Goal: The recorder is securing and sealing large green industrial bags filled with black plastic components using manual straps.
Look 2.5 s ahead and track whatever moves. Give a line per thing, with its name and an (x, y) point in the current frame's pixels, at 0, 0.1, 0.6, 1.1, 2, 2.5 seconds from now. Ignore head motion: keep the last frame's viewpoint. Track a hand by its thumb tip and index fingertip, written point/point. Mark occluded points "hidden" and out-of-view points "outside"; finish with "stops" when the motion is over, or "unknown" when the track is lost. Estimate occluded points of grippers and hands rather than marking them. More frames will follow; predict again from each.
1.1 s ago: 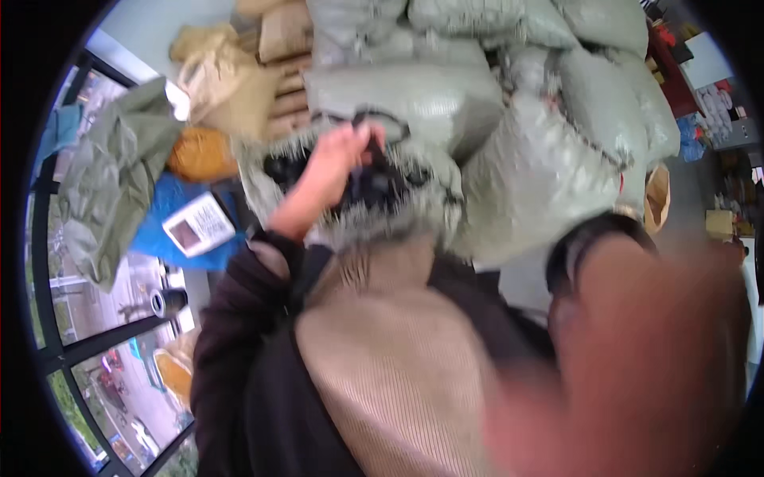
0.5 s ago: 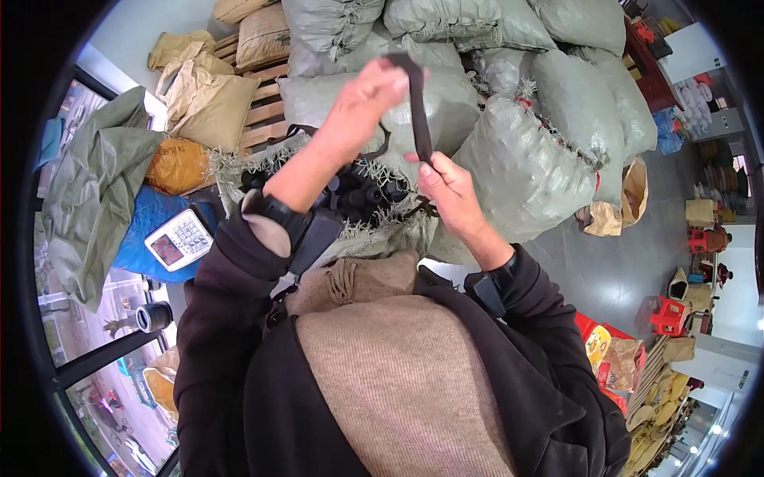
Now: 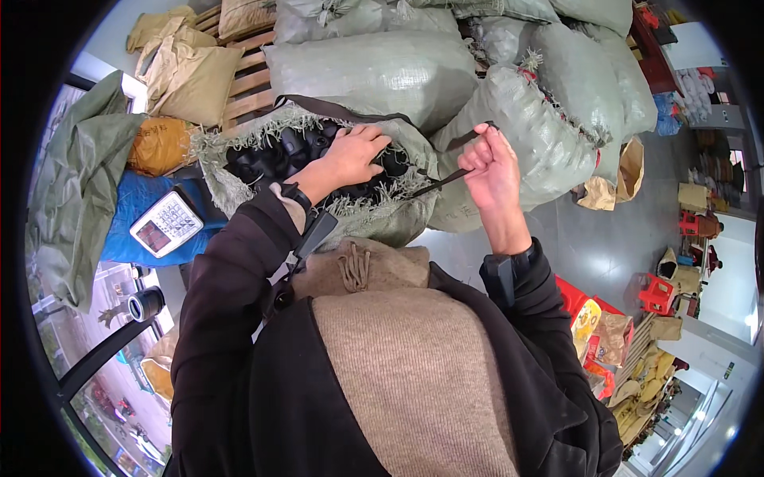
black strap: (460, 141) (460, 141) (475, 127) (456, 139) (448, 148) (405, 172)
open green woven sack of black plastic parts: (320, 173) (320, 173) (331, 170) (332, 204) (332, 192) (345, 194)
left hand: (375, 169)/(387, 142) (382, 159)/(395, 134) (395, 147)/(401, 144) (391, 175)/(397, 174) (384, 195)/(387, 194) (384, 191)/(383, 184)
right hand: (492, 130)/(480, 130) (495, 132)/(482, 131) (543, 156)/(529, 147) (520, 140)/(507, 133) (486, 161)/(475, 158) (396, 192)/(395, 204)

